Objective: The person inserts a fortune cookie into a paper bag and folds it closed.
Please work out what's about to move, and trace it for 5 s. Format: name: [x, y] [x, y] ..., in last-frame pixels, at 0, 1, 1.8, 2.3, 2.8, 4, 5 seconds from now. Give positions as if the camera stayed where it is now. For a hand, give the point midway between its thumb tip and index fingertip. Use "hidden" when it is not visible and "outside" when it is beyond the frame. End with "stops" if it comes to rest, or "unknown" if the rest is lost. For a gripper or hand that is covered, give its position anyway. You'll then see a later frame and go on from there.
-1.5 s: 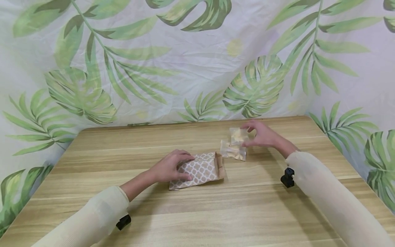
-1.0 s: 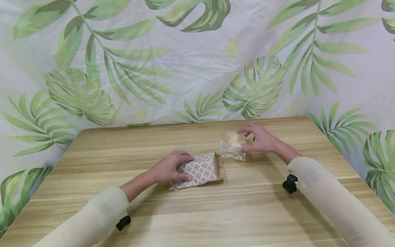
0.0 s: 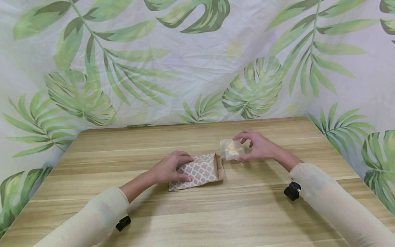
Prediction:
wrapped fortune cookie: [233, 149] [232, 157] [229, 157] [229, 161] [226, 166] stops
right hand: [228, 149] [227, 156] [225, 157] [224, 161] [220, 162] [216, 163] [215, 164]

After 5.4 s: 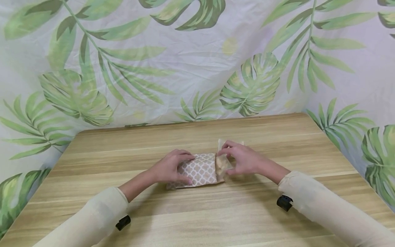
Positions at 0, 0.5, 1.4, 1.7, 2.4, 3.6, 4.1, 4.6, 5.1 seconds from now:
right hand: [214, 163] [213, 163] [214, 161] [208, 165] [208, 167] [205, 167] [208, 163] [205, 167] [207, 166]

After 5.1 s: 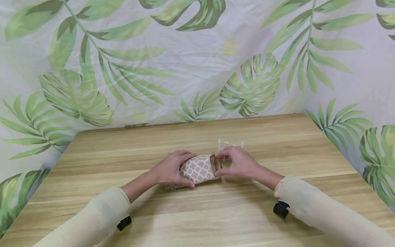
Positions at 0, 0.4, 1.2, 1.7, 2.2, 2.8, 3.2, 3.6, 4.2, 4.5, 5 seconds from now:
right hand: [207, 166] [205, 166] [203, 165] [204, 167] [203, 166] [219, 149] [225, 147] [228, 151] stops

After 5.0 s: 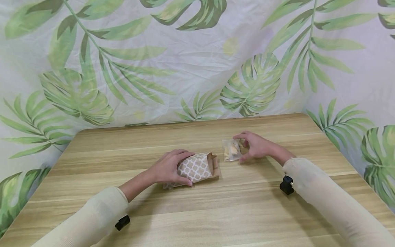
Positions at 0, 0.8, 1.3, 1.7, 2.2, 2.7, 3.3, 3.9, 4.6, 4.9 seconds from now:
wrapped fortune cookie: [231, 150] [232, 150] [231, 149] [227, 152] [222, 160] [220, 165] [216, 164] stops
right hand: [229, 149] [229, 149] [229, 148] [225, 152] [220, 160] [218, 165] [212, 162] [211, 162] [207, 162] [207, 163]

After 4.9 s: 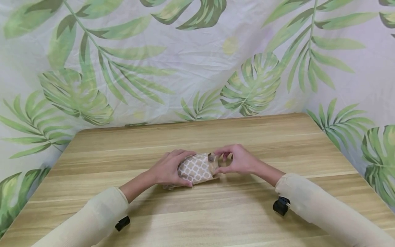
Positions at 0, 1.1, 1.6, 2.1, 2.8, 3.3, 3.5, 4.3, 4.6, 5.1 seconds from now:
left hand: [188, 168] [187, 168] [181, 167] [174, 170] [175, 170] [175, 170] [175, 170] [175, 170] [177, 168] [187, 159]

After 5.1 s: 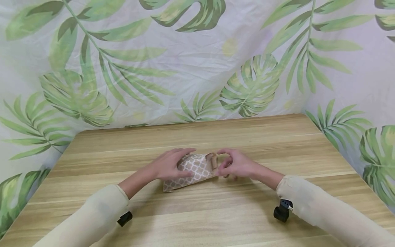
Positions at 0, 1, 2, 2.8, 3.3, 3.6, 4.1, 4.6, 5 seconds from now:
patterned paper bag: [191, 172] [194, 169] [209, 153] [211, 166] [212, 162] [212, 160] [212, 157] stops
wrapped fortune cookie: hidden hidden [212, 146] [212, 162] [213, 156] [213, 153] [212, 149] [213, 147] [214, 143]
left hand: [187, 160] [192, 154] [198, 152] [198, 162] [195, 154] [196, 153] [198, 152] [196, 151] [193, 149]
right hand: [210, 162] [210, 149] [208, 148] [213, 155] [213, 154] [213, 154] [219, 146] [218, 145] [220, 139]

